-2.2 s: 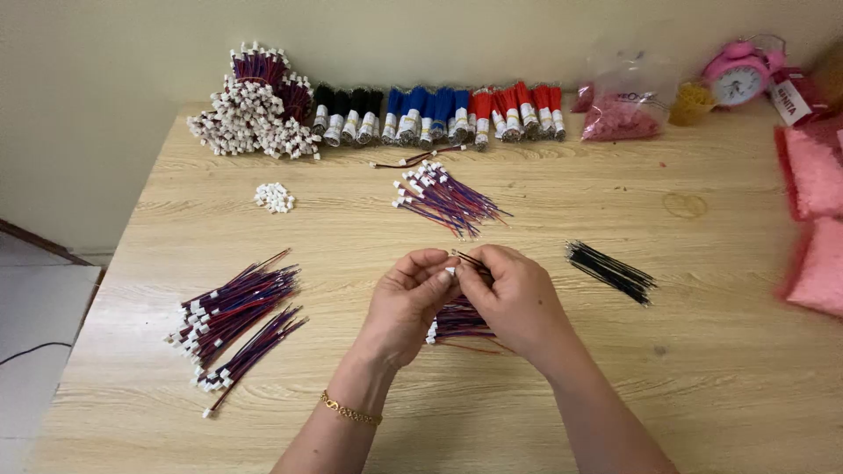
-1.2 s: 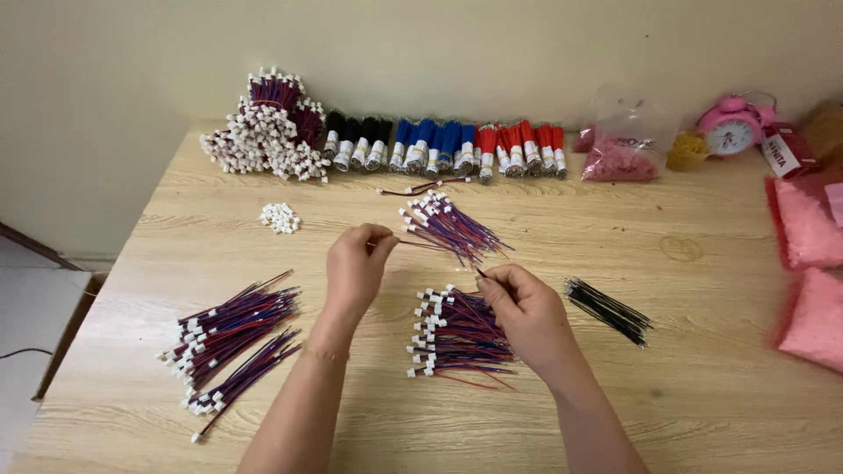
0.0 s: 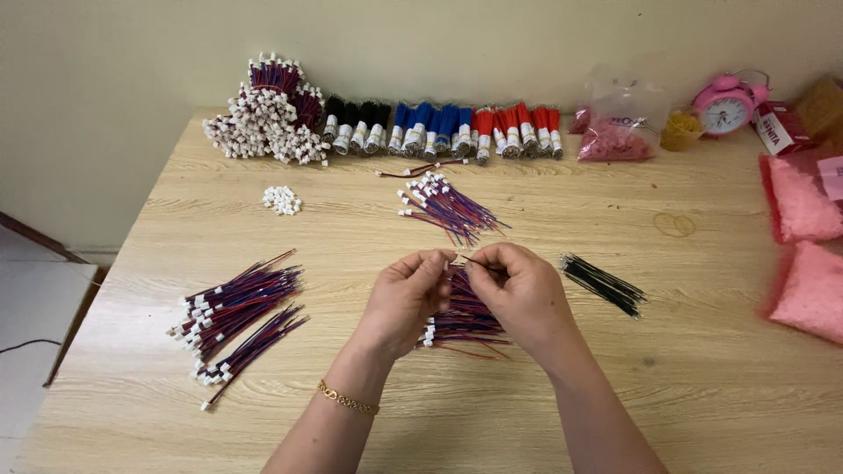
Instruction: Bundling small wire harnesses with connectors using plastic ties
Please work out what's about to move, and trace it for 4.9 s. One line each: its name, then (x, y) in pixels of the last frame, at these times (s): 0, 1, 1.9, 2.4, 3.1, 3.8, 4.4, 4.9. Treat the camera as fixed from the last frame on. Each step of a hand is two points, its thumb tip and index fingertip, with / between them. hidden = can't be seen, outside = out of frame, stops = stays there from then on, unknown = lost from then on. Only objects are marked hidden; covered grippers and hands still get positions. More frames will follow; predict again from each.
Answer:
few black wires: (478, 263) (486, 267) (478, 239) (468, 249) (462, 262) (478, 262) hidden hidden
wire harness with white connector: hidden hidden (420, 217) (419, 222) (449, 261) (466, 262) (489, 261) hidden
left hand: (440, 253)/(454, 258) (460, 261)/(470, 266) (401, 214)/(397, 202) (404, 224)/(404, 207) (436, 263)/(443, 249) (453, 264)/(458, 255) (460, 269)/(461, 259) (426, 282)/(430, 275)
right hand: (471, 268)/(473, 267) (473, 272)/(475, 269) (487, 244)/(484, 247) (472, 255)/(473, 258) (462, 264)/(467, 267) (475, 266)/(479, 272) (517, 266)/(519, 256) (588, 264)/(593, 273)

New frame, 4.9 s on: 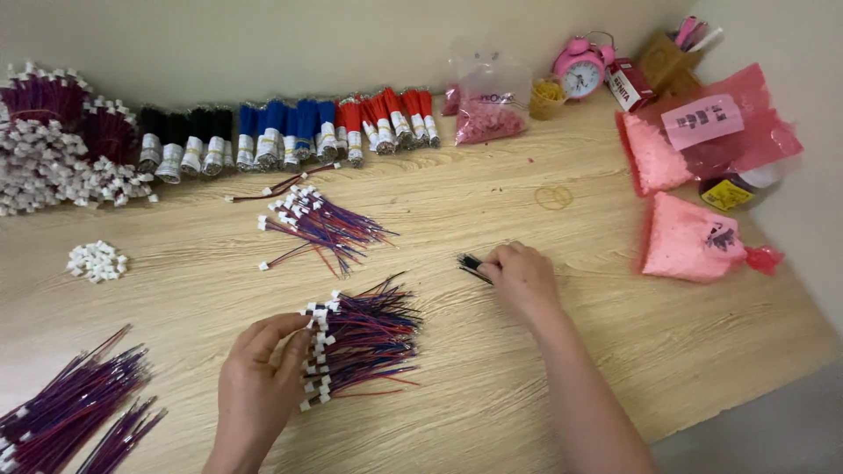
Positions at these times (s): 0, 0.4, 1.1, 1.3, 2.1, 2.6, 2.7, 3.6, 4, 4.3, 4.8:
small bunch of black wires: (477, 267) (503, 232) (407, 280) (384, 273) (329, 318) (344, 319) (344, 325) (352, 354) (421, 302) (408, 301) (364, 311)
wire harness with white connector: (292, 253) (292, 253) (292, 256) (280, 257) (307, 324) (311, 334) (308, 334) (327, 352) hidden hidden hidden
wire harness with white connector: hidden hidden hidden hidden (233, 336) (233, 336) (233, 336) (233, 336) (233, 336) (266, 313) (252, 317)
left hand: (304, 335)/(308, 324) (304, 340)/(312, 327) (267, 268)/(268, 269) (252, 278)/(249, 274) (301, 325)/(304, 316) (298, 329)/(307, 315) (295, 330)/(305, 313) (321, 358)/(325, 340) (286, 348)/(291, 338) (257, 291)/(258, 262) (238, 313)/(235, 294)
right hand: (481, 263)/(487, 269) (509, 238)/(509, 242) (402, 295)/(397, 295) (379, 285)/(371, 283) (319, 323)/(313, 320) (320, 335)/(320, 330) (321, 338)/(322, 335) (327, 372)/(333, 365) (412, 312)/(394, 313) (406, 312)/(397, 322) (362, 321)/(356, 319)

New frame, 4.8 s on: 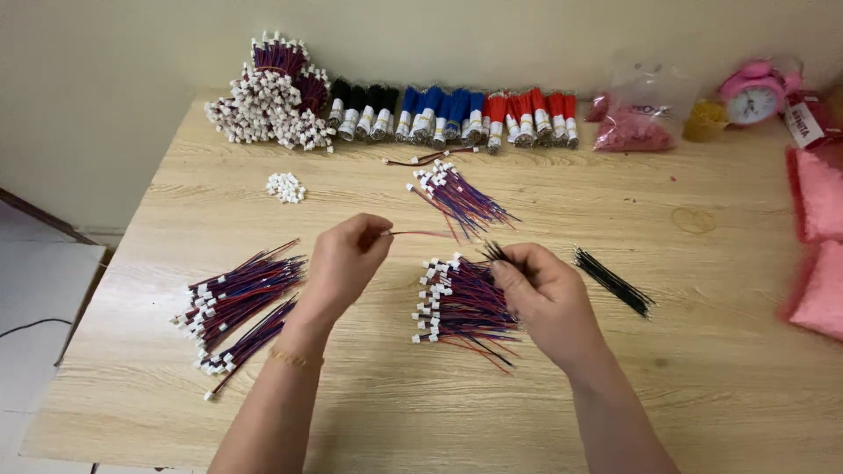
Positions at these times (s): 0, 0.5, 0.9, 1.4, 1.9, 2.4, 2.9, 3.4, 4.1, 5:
small bunch of black wires: (502, 258) (502, 283) (506, 286) (497, 285) (496, 287) (499, 293) (525, 299) (537, 281) (490, 295) (499, 301)
wire harness with white connector: (421, 233) (469, 290) (474, 289) (468, 289) (476, 294) (487, 296) (486, 346) hidden hidden hidden
left hand: (388, 243)/(389, 228) (457, 283)/(464, 276) (456, 282)/(458, 264) (449, 284)/(452, 273) (452, 291)/(457, 276) (457, 295)/(461, 280) (445, 342)/(450, 334) (435, 276)/(437, 265) (451, 293)/(454, 284) (446, 290)/(457, 280)
right hand: (499, 265)/(491, 264) (484, 287)/(476, 282) (485, 288)/(480, 286) (485, 279)/(482, 278) (479, 291)/(486, 290) (483, 293)/(488, 293) (511, 298)/(500, 307) (534, 284)/(528, 294) (474, 294)/(465, 289) (469, 297)/(471, 299)

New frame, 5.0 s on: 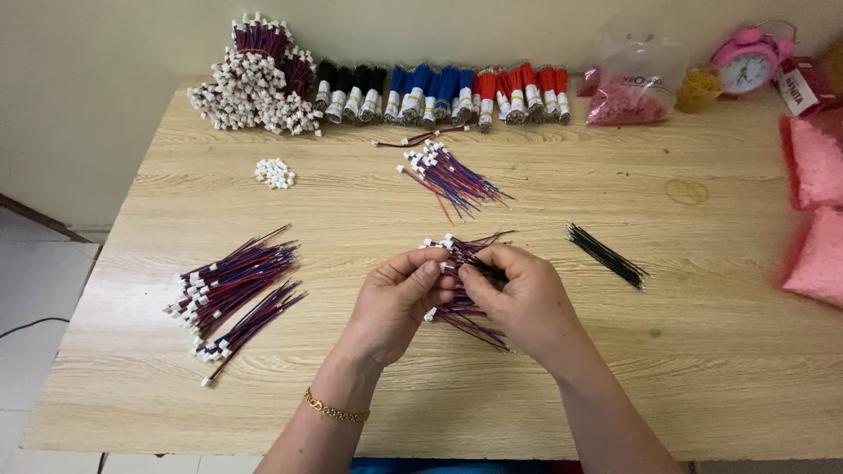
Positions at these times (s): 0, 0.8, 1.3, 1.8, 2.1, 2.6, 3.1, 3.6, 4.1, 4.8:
large bunch of red, blue and black wire harnesses: (460, 292) (460, 292) (460, 292) (460, 292) (460, 292) (460, 292) (460, 292) (460, 292) (460, 292) (417, 322)
small bunch of black wires: (489, 273) (488, 276) (484, 279) (548, 249) (552, 242) (545, 245) (540, 244) (539, 238) (518, 245) (517, 273)
wire harness with white connector: hidden hidden hidden hidden hidden hidden hidden (426, 183) (430, 184) (407, 200)
left hand: (436, 265)/(448, 255) (437, 269)/(447, 257) (442, 277)/(450, 271) (426, 302)/(434, 291) (445, 265)/(441, 247) (444, 274)/(442, 256) (435, 241)/(436, 232) (407, 158)/(403, 165) (406, 185)/(405, 179) (400, 331)/(415, 291)
right hand: (458, 270)/(460, 272) (466, 276)/(463, 282) (464, 277)/(463, 283) (534, 247)/(525, 247) (542, 248)/(539, 244) (538, 248)/(534, 248) (531, 249)/(528, 245) (534, 245)/(529, 244) (499, 250)/(498, 238) (506, 282)/(502, 269)

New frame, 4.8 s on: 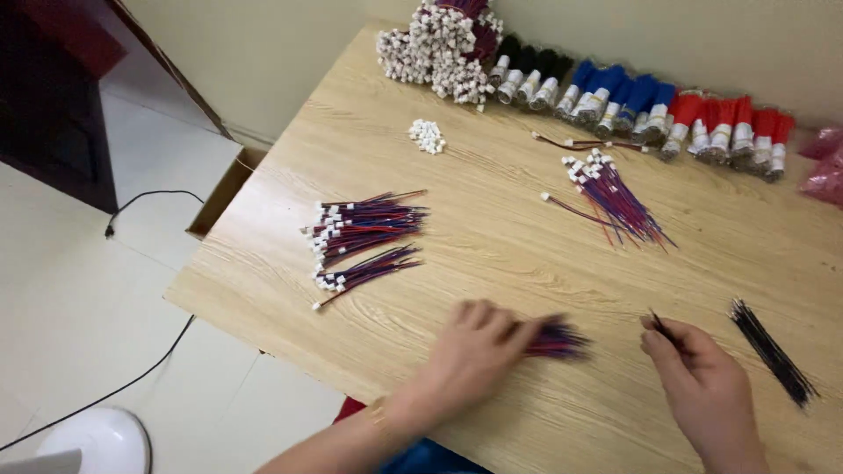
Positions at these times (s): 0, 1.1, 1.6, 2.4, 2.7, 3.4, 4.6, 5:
large bunch of red, blue and black wire harnesses: (529, 337) (368, 291) stops
small bunch of red and blue wire harnesses: (615, 196) (615, 196) (615, 196) (615, 196) (619, 199) (581, 279) stops
small bunch of black wires: (665, 333) (675, 326) (642, 328) (641, 320) (672, 322) (637, 352) (594, 356) (622, 344)
wire harness with white connector: hidden (488, 273) (438, 255) hidden hidden hidden hidden hidden
wire harness with white connector: hidden hidden hidden hidden hidden (567, 303) (602, 327) (589, 336)
left hand: (517, 342)/(553, 311) (559, 206)/(557, 196) (518, 292)/(507, 283) (477, 236)/(489, 219) (623, 232)/(639, 182) (544, 265)/(553, 232) (602, 304)/(607, 294) (585, 336)/(589, 323)
right hand: (649, 338)/(647, 321) (672, 334)/(663, 328) (637, 336)/(629, 327) (634, 324)/(624, 326) (666, 325)/(655, 325) (628, 351)/(615, 346) (590, 359)/(579, 350) (616, 349)/(600, 344)

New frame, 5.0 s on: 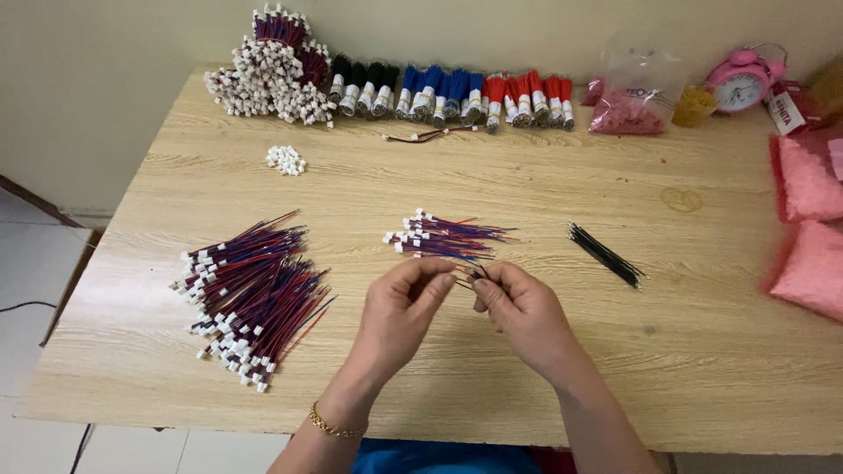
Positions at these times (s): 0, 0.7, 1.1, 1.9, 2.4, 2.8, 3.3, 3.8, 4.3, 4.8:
small bunch of black wires: (485, 276) (486, 288) (492, 295) (481, 299) (480, 300) (468, 307) (464, 305) (504, 265) (497, 276) (477, 281)
wire harness with white connector: (464, 282) (456, 293) (453, 289) (450, 298) (453, 300) (450, 303) (447, 300) (474, 306) (471, 342) (471, 342)
wire harness with white connector: hidden hidden hidden hidden hidden hidden hidden hidden (430, 258) (453, 288)
left hand: (451, 279)/(453, 267) (442, 289)/(446, 288) (433, 290)/(436, 280) (433, 297)/(441, 285) (436, 298)/(444, 287) (438, 306)/(444, 298) (436, 306)/(441, 298) (401, 272)/(403, 256) (398, 251)/(397, 244) (440, 289)/(442, 278)
right hand: (481, 282)/(470, 283) (464, 293)/(462, 290) (471, 296)/(467, 293) (462, 299)/(464, 296) (462, 301)/(465, 296) (453, 309)/(457, 308) (446, 307)/(452, 308) (496, 268)/(485, 262) (483, 280)/(484, 276) (469, 283)/(466, 282)

